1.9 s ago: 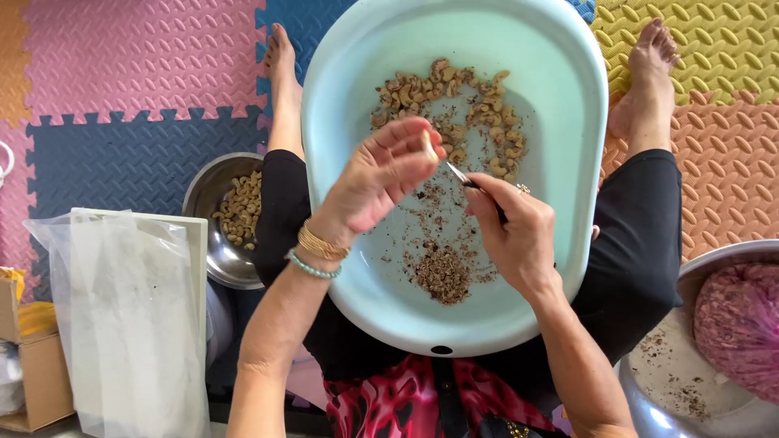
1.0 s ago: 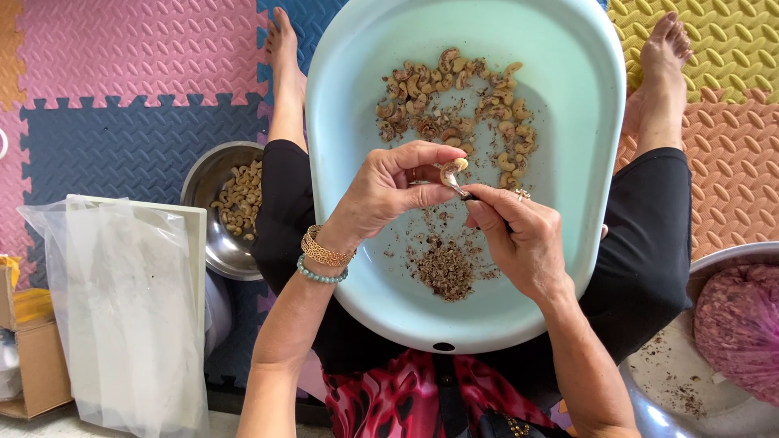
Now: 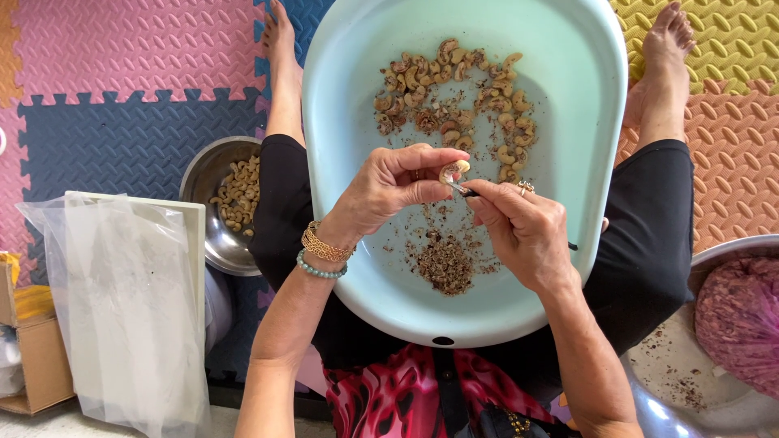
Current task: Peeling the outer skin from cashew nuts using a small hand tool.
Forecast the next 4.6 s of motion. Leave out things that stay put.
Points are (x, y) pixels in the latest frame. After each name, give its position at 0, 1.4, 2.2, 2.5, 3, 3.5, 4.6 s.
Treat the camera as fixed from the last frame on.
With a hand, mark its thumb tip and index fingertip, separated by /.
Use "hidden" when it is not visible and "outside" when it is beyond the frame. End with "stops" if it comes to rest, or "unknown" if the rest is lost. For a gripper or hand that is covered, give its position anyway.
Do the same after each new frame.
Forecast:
right hand: (476, 196)/(466, 190) (481, 195)/(467, 185) (482, 191)/(464, 187) (479, 195)/(464, 184) (479, 192)/(467, 179) (480, 189)/(466, 174) (484, 185)/(469, 180)

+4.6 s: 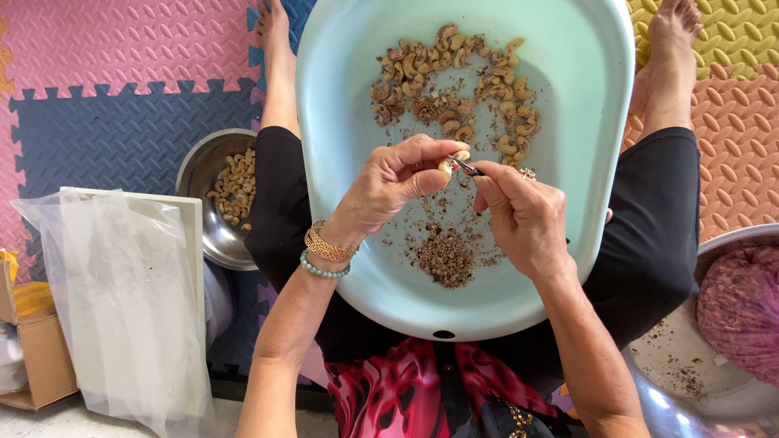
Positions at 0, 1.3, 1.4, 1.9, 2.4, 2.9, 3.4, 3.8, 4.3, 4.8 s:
cashew nut: (454, 159) (452, 157) (452, 160) (453, 153) (448, 147) (447, 148) (444, 145) stops
left hand: (448, 177)/(460, 146) (450, 180)/(456, 143) (450, 182)/(456, 145) (453, 175)/(456, 138) (449, 169)/(448, 140) (450, 170)/(446, 144) (450, 166)/(444, 140) (449, 167)/(442, 140) (449, 163)/(441, 141) (442, 158)/(436, 135)

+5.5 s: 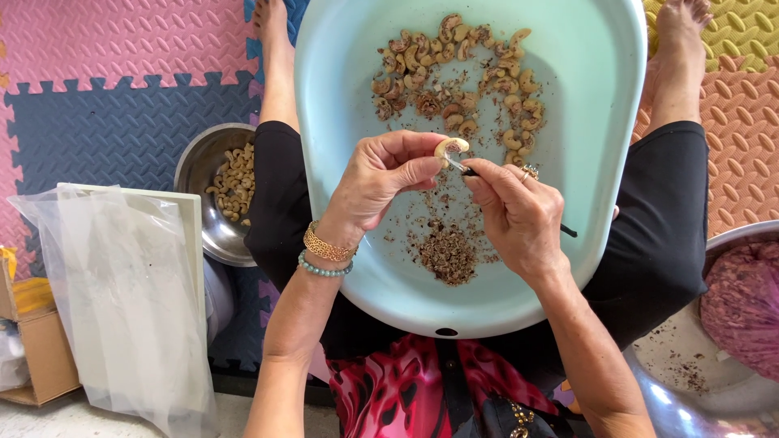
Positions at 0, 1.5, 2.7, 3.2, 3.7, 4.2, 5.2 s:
small black-handled peeling knife: (470, 172) (476, 159) (471, 164) (489, 150) (472, 168) stops
left hand: (441, 162)/(444, 141) (447, 149)/(443, 135) (453, 157)/(440, 142) (458, 165)/(447, 151) (448, 157)/(438, 143) stops
right hand: (476, 176)/(466, 168) (482, 165)/(479, 149) (473, 170)/(469, 156) (493, 150)/(487, 138) (476, 171)/(470, 157) stops

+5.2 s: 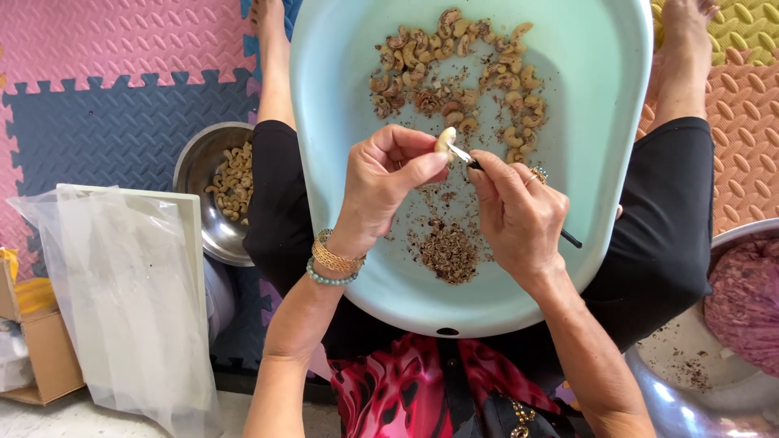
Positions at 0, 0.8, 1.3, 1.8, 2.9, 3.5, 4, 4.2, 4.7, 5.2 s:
cashew nut: (446, 141) (451, 147) (455, 147) (453, 150) (456, 161) (464, 159) (445, 141) stops
small black-handled peeling knife: (475, 164) (476, 162) (490, 153) (468, 172) (479, 175) (477, 172) (472, 177) (472, 177) (471, 175) (489, 167)
left hand: (445, 158)/(436, 143) (446, 158)/(441, 147) (449, 162)/(450, 139) (444, 158)/(445, 130) (446, 169)/(453, 140) (460, 184)/(466, 144) (449, 166)/(447, 123) (449, 167)/(446, 124) (453, 167)/(451, 127) (446, 165)/(447, 125)
right hand: (479, 169)/(472, 157) (482, 167)/(478, 152) (493, 156)/(482, 148) (471, 176)/(462, 163) (483, 176)/(470, 165) (481, 177)/(473, 160) (477, 184)/(468, 166) (478, 183)/(469, 166) (477, 181)/(469, 164) (490, 171)/(482, 159)

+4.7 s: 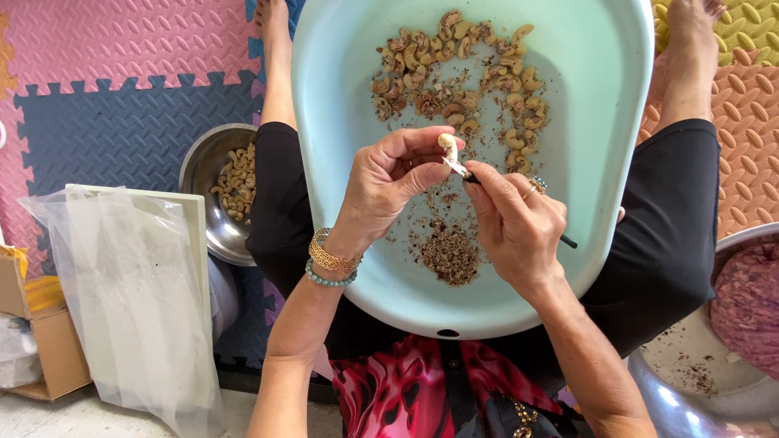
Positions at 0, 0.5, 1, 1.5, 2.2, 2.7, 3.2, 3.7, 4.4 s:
cashew nut: (448, 147) (446, 148) (443, 158) (442, 161) (446, 163) (447, 155) (461, 168) (464, 172) (453, 172)
small black-handled peeling knife: (471, 178) (489, 170) (482, 179) (470, 185) (473, 178) (492, 177) (500, 170) (505, 164) (475, 184)
left hand: (452, 169)/(451, 129) (446, 168)/(447, 128) (434, 161)/(446, 142) (431, 163)/(451, 145) (435, 169)/(455, 151) (435, 160)/(450, 141) (446, 164)/(458, 152) (455, 174)/(459, 166) (445, 188)/(452, 142)
right hand: (477, 184)/(469, 167) (490, 174)/(482, 161) (481, 181)/(471, 163) (472, 191)/(462, 176) (474, 185)/(470, 167) (481, 183)/(480, 163) (481, 167)/(479, 165) (488, 162)/(490, 156) (482, 185)/(467, 179)

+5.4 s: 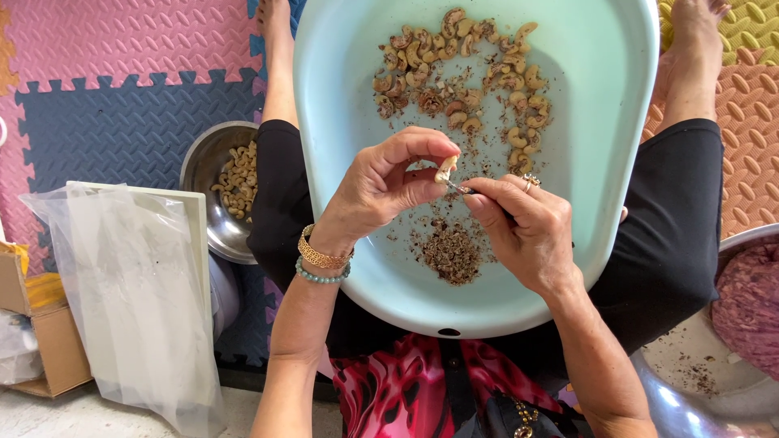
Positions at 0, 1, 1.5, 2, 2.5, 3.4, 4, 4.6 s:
cashew nut: (446, 169) (448, 174) (446, 168) (448, 164) (448, 164) (461, 162) stops
small black-handled peeling knife: (470, 191) (472, 188) (470, 189) (472, 186) (472, 184) (488, 187) (489, 179) (506, 179)
left hand: (446, 187)/(454, 150) (446, 193)/(458, 155) (443, 186)/(455, 148) (448, 184)/(452, 144) (448, 184)/(449, 144) (458, 180)/(457, 141) (453, 170)/(454, 154) (458, 186)/(470, 148)
right hand: (476, 192)/(466, 187) (480, 190)/(467, 186) (477, 193)/(466, 183) (479, 192)/(469, 179) (476, 190)/(468, 177) (465, 187)/(475, 162) (477, 174)/(478, 158) (488, 169)/(493, 155)

